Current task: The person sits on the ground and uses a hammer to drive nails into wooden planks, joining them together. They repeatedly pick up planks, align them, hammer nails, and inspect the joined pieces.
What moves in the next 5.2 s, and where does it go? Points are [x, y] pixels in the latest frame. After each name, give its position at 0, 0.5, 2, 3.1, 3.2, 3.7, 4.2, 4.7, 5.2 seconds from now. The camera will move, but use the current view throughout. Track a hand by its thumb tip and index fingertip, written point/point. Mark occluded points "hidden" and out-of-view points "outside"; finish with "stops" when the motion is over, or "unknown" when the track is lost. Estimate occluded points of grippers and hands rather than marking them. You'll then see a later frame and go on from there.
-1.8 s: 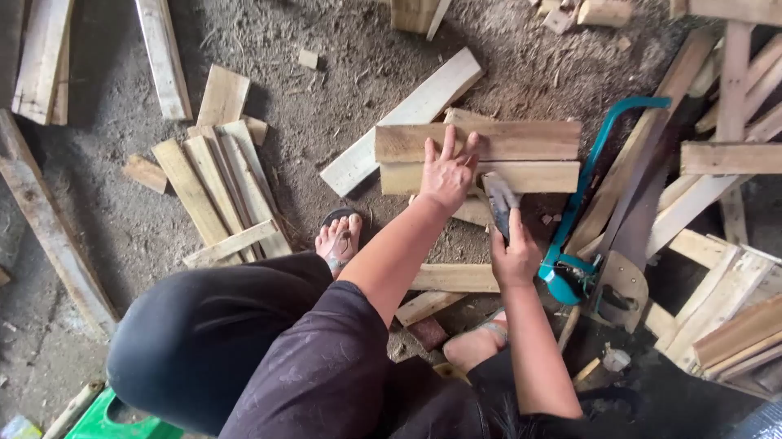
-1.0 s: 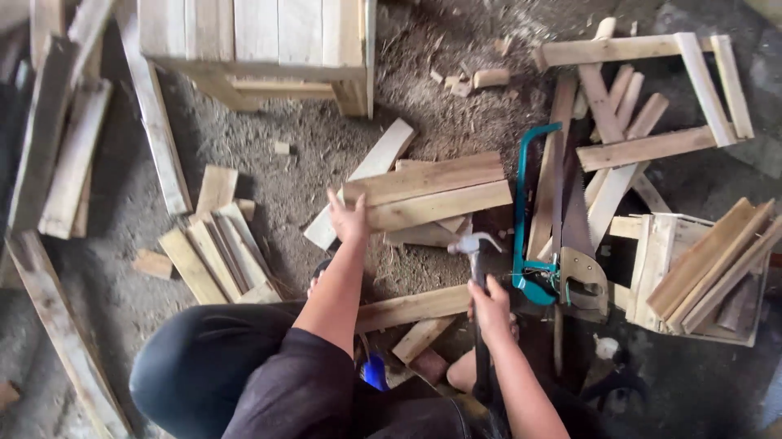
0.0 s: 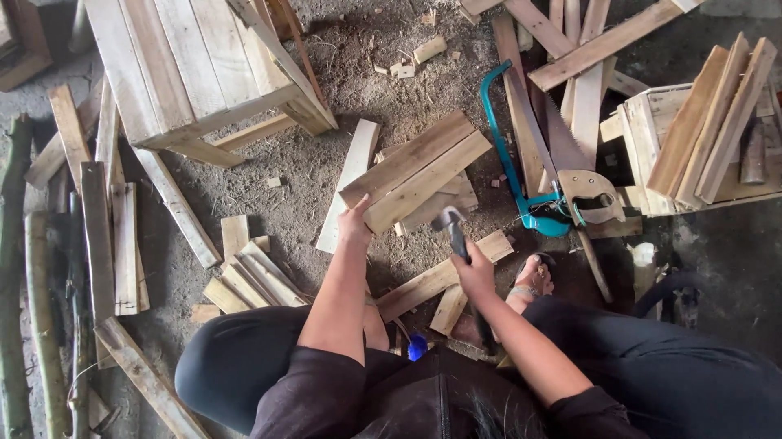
claw hammer with dark handle: [462, 256] [456, 207] [470, 242] [466, 263] [455, 269] [504, 243] [501, 235] [454, 224] [362, 192]
panel of two joined wooden planks: [415, 172] [407, 172] [412, 173] [421, 174] [421, 173] [409, 182] [404, 182] [397, 200] [372, 207]
left hand: [365, 199]/[361, 205] [367, 206]/[363, 208] [388, 204]/[381, 207] [390, 206]/[386, 207] [386, 208]/[384, 210] [370, 214]/[365, 213] [366, 220]/[359, 216] [351, 233]/[348, 238] [349, 245]/[345, 247]
right hand: [448, 254]/[461, 237] [445, 222]/[460, 185] [465, 261]/[479, 238] [460, 266]/[471, 246] [453, 272]/[461, 250] [500, 245]/[515, 230] [498, 242]/[508, 226] [454, 234]/[462, 216] [373, 206]/[369, 187]

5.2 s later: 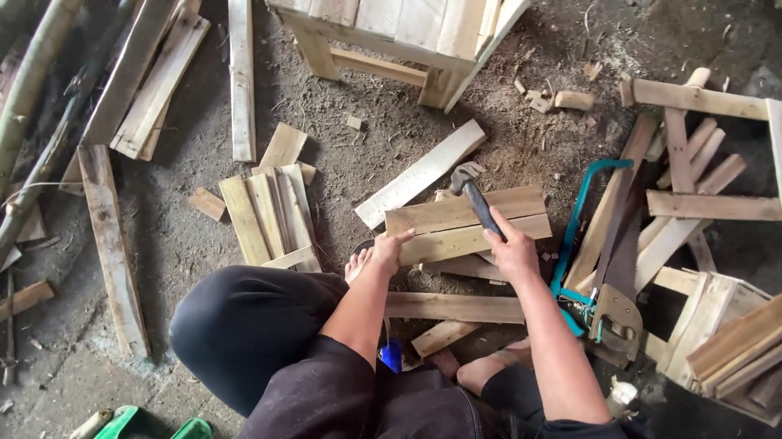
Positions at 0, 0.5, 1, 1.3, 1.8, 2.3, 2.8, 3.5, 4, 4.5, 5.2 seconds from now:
claw hammer with dark handle: [485, 213] [472, 199] [473, 193] [480, 199] [478, 201] [482, 205] [556, 285] [544, 323] [508, 320] [475, 324] [472, 317]
panel of two joined wooden planks: [467, 224] [470, 224] [470, 226] [469, 225] [468, 231] [475, 243] [492, 245] [560, 287] [575, 291] [569, 303] [579, 272]
left hand: [409, 234]/[401, 231] [421, 234]/[412, 225] [422, 232]/[417, 224] [423, 231]/[418, 222] [425, 234]/[419, 228] [431, 240]/[425, 234] [457, 230]/[457, 223] [579, 290]/[606, 213] [597, 273]/[616, 224] [614, 295]/[585, 236] [564, 278]/[586, 284]
right hand: [487, 234]/[493, 213] [477, 212]/[472, 191] [483, 205]/[475, 185] [490, 213]/[485, 193] [485, 218]/[484, 200] [494, 228]/[492, 209] [555, 315]/[554, 319] [557, 378]/[554, 377] [531, 359]/[529, 361] [483, 353]/[487, 354] [530, 339]/[533, 336]

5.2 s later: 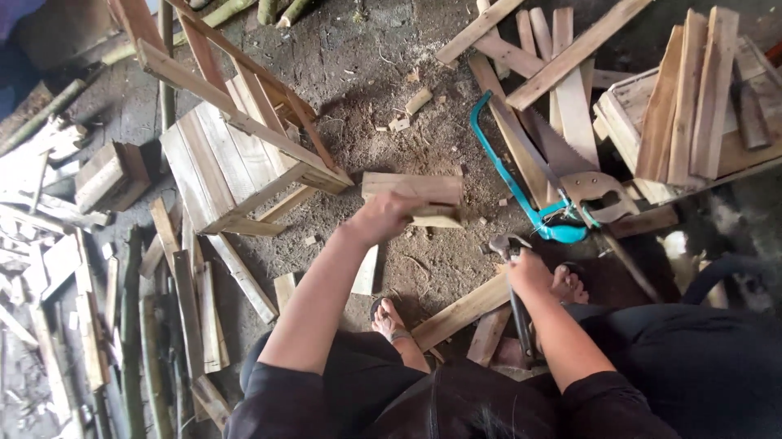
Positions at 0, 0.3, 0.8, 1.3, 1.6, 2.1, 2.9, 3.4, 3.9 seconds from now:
claw hammer with dark handle: [517, 290] [515, 270] stops
panel of two joined wooden planks: [413, 201] [417, 205] [409, 211] [406, 215] [403, 220] [387, 234] [385, 226] [379, 229] [358, 235]
left hand: [407, 213]/[428, 203] [410, 225]/[413, 230] [426, 249]/[416, 238] [420, 254]/[408, 237] [421, 262]/[406, 246] [410, 283]/[389, 265] [409, 267]/[396, 245] [406, 272]/[390, 250] [402, 268]/[381, 249]
right hand: [513, 265]/[521, 261] [461, 202]/[466, 186] [432, 205]/[445, 207] [429, 197]/[447, 209] [427, 201]/[443, 212] [406, 225]/[411, 203] [432, 214]/[442, 198] [428, 216]/[431, 203] [452, 222]/[454, 220]

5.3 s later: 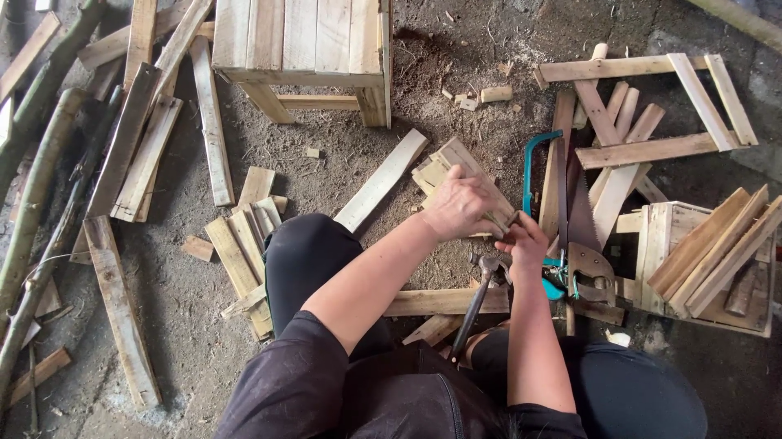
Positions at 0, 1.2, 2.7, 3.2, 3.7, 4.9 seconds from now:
panel of two joined wooden planks: [472, 189] [452, 202] [445, 201] [449, 204] [462, 215] [476, 195]
left hand: [503, 233]/[487, 210] [466, 196]/[463, 187] [462, 213]/[460, 209] [464, 215]/[467, 209] [483, 227]/[478, 231] [489, 213]/[490, 200]
right hand: [516, 226]/[519, 213] [478, 231]/[480, 230] unknown

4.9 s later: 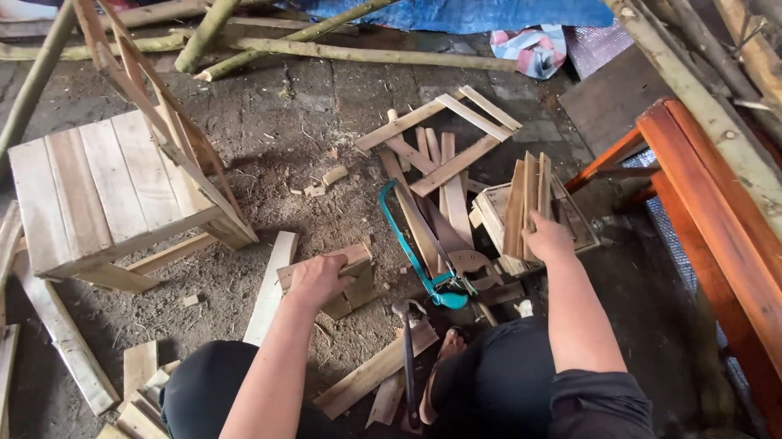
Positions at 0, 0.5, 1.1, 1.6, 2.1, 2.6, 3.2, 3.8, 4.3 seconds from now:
panel of two joined wooden planks: [328, 274] [329, 271] [327, 273] [329, 278] [333, 282] [330, 297] [350, 273] [359, 286] [348, 283]
left hand: [346, 282]/[341, 271] [346, 279]/[340, 273] [347, 279]/[339, 276] [348, 285]/[339, 282] [346, 287]/[341, 284] [343, 301]/[339, 300] [304, 286]/[296, 282] [297, 302]/[292, 305] [281, 297]/[282, 303]
right hand: [524, 233]/[533, 214] [526, 238]/[536, 226] [526, 239]/[535, 227] [521, 240]/[530, 230] [510, 240]/[519, 228] [484, 230]/[488, 219] [451, 239]/[451, 221] [415, 248]/[422, 248] [395, 238]/[402, 241]

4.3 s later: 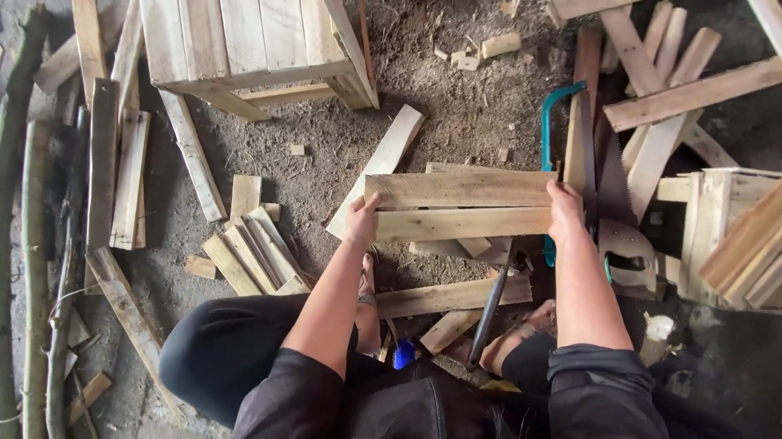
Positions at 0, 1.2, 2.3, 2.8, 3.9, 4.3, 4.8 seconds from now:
claw hammer with dark handle: [492, 302] [492, 302] [517, 289] [526, 277] [463, 274] [458, 270] [461, 267]
panel of two joined wooden planks: [459, 206] [458, 193] [457, 187] [457, 187] [452, 185] stops
left hand: [380, 192]/[380, 197] [384, 196]/[387, 198] [390, 185]/[388, 195] stops
right hand: [549, 176]/[556, 179] [677, 245]/[697, 226] [509, 285]/[511, 298] [511, 287]/[526, 292] [463, 300]/[474, 293] [452, 297]/[461, 292] [448, 293]/[458, 295]

